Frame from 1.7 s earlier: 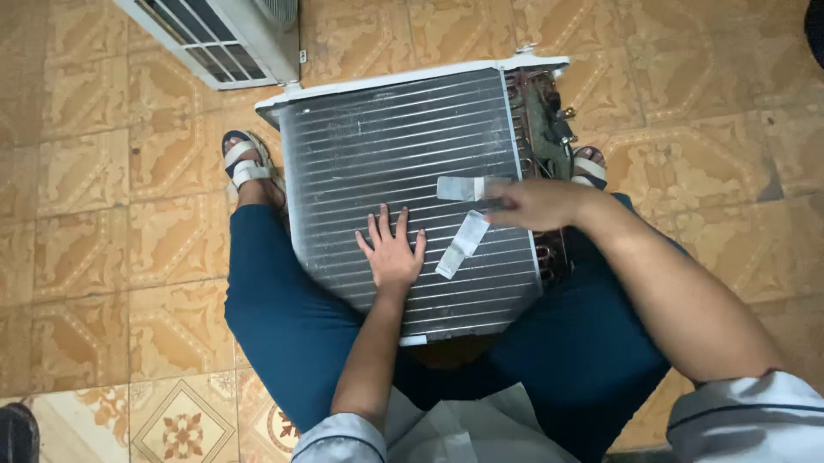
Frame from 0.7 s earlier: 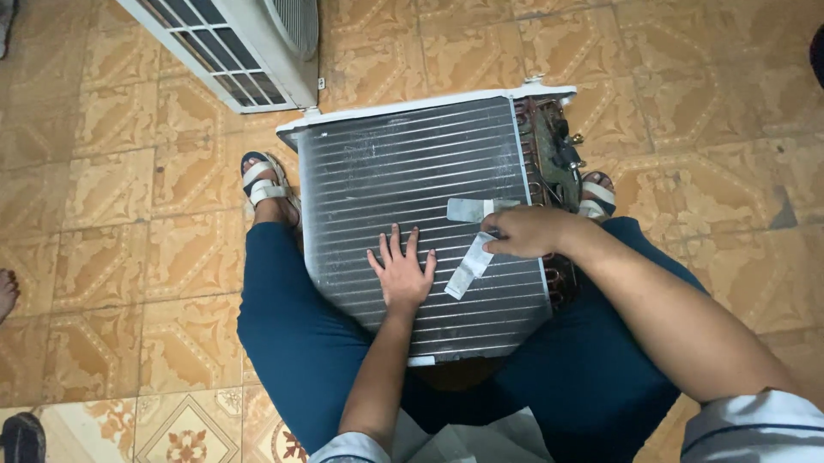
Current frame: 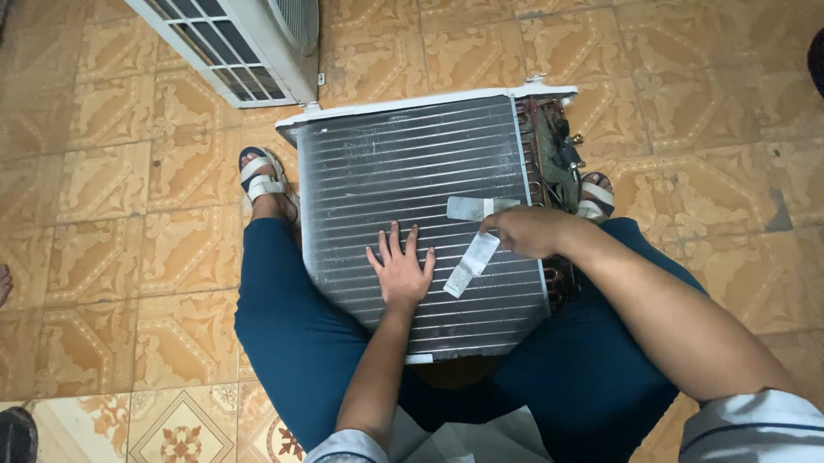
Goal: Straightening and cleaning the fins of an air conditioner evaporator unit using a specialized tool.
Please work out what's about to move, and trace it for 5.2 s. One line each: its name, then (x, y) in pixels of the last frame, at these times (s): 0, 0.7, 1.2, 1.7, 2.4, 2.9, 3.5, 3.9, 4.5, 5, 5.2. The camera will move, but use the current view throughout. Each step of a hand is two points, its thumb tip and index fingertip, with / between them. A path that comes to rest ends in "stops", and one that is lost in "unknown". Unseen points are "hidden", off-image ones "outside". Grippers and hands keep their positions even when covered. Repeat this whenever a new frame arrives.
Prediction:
left hand: (431, 252)/(415, 229) (395, 256)/(373, 236) (391, 260)/(380, 231) (391, 259)/(380, 230) (391, 260)/(379, 232) (391, 259)/(379, 231) (390, 259)/(378, 231) (452, 273)/(441, 255) (474, 297)/(460, 265) stops
right hand: (509, 246)/(484, 227) (500, 247)/(491, 232) (498, 249)/(492, 233) (496, 248)/(491, 231) (497, 247)/(492, 233) (495, 247)/(490, 231) (500, 233)/(502, 207) (501, 246)/(498, 209) (507, 242)/(503, 214) (509, 241)/(507, 220) (508, 244)/(504, 223)

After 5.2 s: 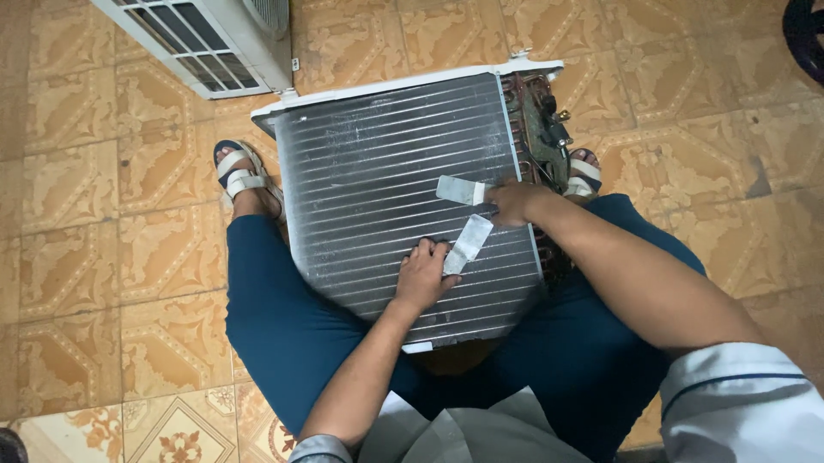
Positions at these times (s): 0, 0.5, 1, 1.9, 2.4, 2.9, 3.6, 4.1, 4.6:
left hand: (455, 281)/(447, 251) (453, 280)/(445, 252) (453, 280)/(446, 252) (335, 213)/(357, 208) (460, 278)/(461, 249) (455, 276)/(457, 240) stops

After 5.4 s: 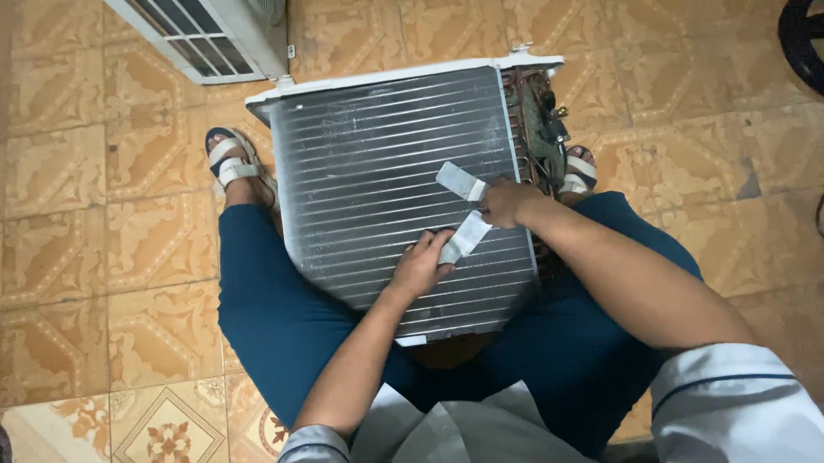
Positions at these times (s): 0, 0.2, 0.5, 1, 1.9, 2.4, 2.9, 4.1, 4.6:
flat metal fin tool with white band: (472, 189) (475, 190) (474, 190) (469, 195) (474, 203) (474, 205) (491, 185) (485, 191) (485, 193)
bent silver metal fin tool: (462, 242) (464, 241) (464, 239) (463, 242) (463, 242) (463, 244) (460, 245) (446, 226) (446, 228)
left hand: (450, 269)/(452, 231) (451, 271)/(452, 232) (451, 270)/(451, 235) (450, 267)/(450, 237) (449, 270)/(448, 242) (449, 270)/(448, 243) (447, 262)/(444, 254) (438, 242)/(435, 228) (438, 244)/(435, 234)
right hand: (485, 217)/(490, 214) (486, 217)/(493, 218) (490, 219)/(492, 220) (481, 212)/(495, 212) (501, 208)/(502, 211) (494, 200)/(503, 200) (506, 186)/(519, 183) (489, 190)/(514, 193) (490, 189)/(515, 192)

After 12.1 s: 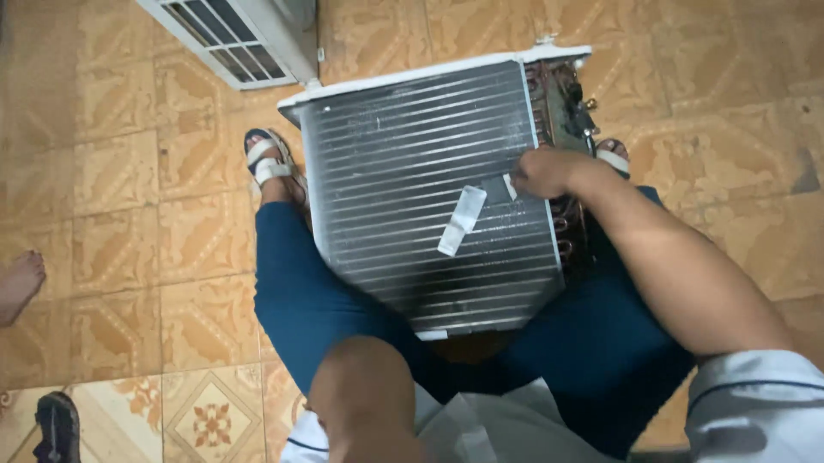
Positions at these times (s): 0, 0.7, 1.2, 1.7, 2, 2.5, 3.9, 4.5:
bent silver metal fin tool: (462, 220) (462, 220) (462, 220) (462, 220) (458, 212) (462, 222) (467, 238) (471, 238)

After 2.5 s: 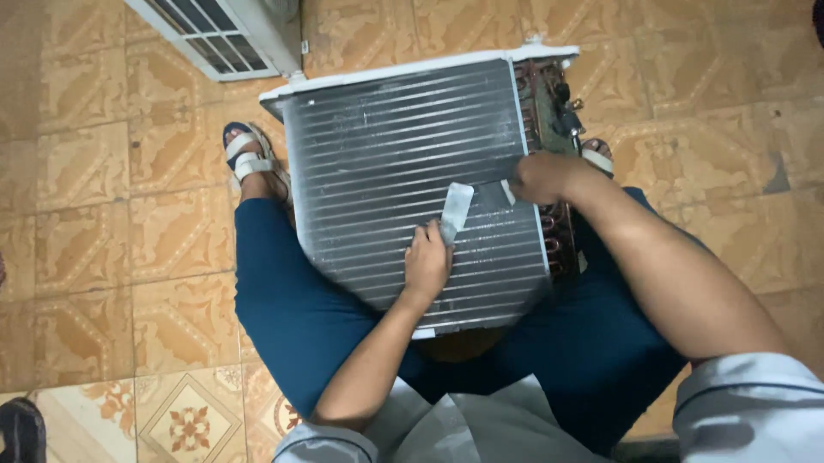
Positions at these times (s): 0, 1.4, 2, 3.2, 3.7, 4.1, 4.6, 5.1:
bent silver metal fin tool: (452, 220) (457, 236) stops
left hand: (452, 247)/(436, 221) (452, 252)/(449, 237) stops
right hand: (516, 193)/(537, 191) (506, 198)/(526, 201) (506, 194)/(520, 200) stops

